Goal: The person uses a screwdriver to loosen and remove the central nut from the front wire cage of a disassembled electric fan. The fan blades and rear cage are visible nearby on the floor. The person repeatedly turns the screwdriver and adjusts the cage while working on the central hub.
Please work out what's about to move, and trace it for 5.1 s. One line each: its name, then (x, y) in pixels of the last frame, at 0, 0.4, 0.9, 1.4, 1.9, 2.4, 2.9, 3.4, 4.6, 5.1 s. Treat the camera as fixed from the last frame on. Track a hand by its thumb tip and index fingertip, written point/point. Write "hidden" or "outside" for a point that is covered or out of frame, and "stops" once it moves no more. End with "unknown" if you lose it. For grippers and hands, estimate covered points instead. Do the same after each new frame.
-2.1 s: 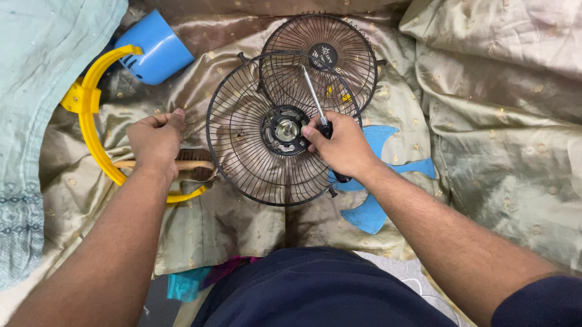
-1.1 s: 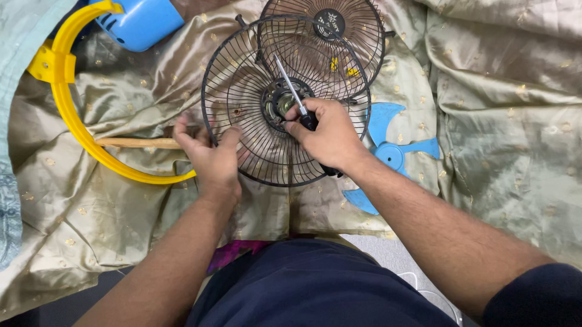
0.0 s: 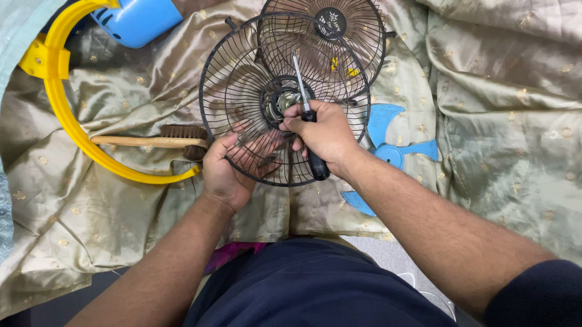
black-handled screwdriver: (308, 115) (315, 116) (314, 116) (308, 118) (308, 119) (308, 119) (309, 120) (347, 125) (345, 129) (341, 126)
left hand: (233, 134)/(256, 120) (258, 154)/(261, 130) (263, 166)/(264, 134) (252, 163)/(265, 133) (254, 165)/(264, 135) (255, 165)/(266, 135) (255, 162)/(266, 136) (269, 146)/(262, 125) (286, 126)/(282, 120) (285, 125)/(283, 121)
right hand: (288, 122)/(289, 119) (294, 123)/(294, 119) (293, 123)/(293, 120) (288, 124)/(290, 128) (286, 119)/(296, 130) (286, 120)/(298, 131) (285, 123)/(296, 132) (339, 138)/(347, 117) (364, 144)/(359, 126) (350, 136)/(358, 112)

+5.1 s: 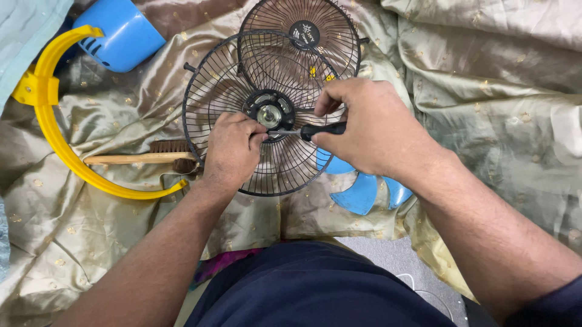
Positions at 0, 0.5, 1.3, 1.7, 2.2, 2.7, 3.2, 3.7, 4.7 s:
black-handled screwdriver: (311, 133) (296, 110) (292, 113) (286, 106) (279, 106) (282, 96) (287, 94) (279, 99) (285, 91)
left hand: (263, 136)/(262, 132) (259, 135)/(259, 129) (258, 135)/(256, 129) (259, 136)/(256, 129) (258, 134)/(256, 127) stops
right hand: (321, 141)/(326, 118) (291, 125)/(289, 102) (290, 122)/(284, 106) (280, 118)/(285, 82) (281, 118)/(281, 74) (272, 109)/(297, 74) (269, 110)/(312, 91) (281, 118)/(287, 64) (272, 104)/(285, 60)

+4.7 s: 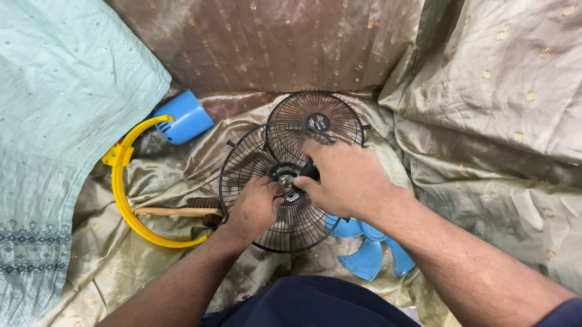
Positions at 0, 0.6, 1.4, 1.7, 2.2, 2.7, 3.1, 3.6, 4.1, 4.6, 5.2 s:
black-handled screwdriver: (306, 173) (309, 176) (331, 161) (328, 163) (325, 164) (321, 164) (319, 158) (320, 157) (326, 158) (325, 158) (333, 155)
left hand: (281, 201)/(281, 194) (282, 202)/(282, 195) (297, 216)/(290, 175) stops
right hand: (297, 181)/(308, 151) (302, 188)/(310, 150) (328, 160)/(342, 146) (326, 166)/(340, 151) (324, 167)/(335, 149) (319, 172)/(320, 153) (309, 164)/(322, 132) (316, 165)/(332, 138) (324, 158)/(360, 156) (316, 156)/(355, 153) (321, 165)/(357, 150)

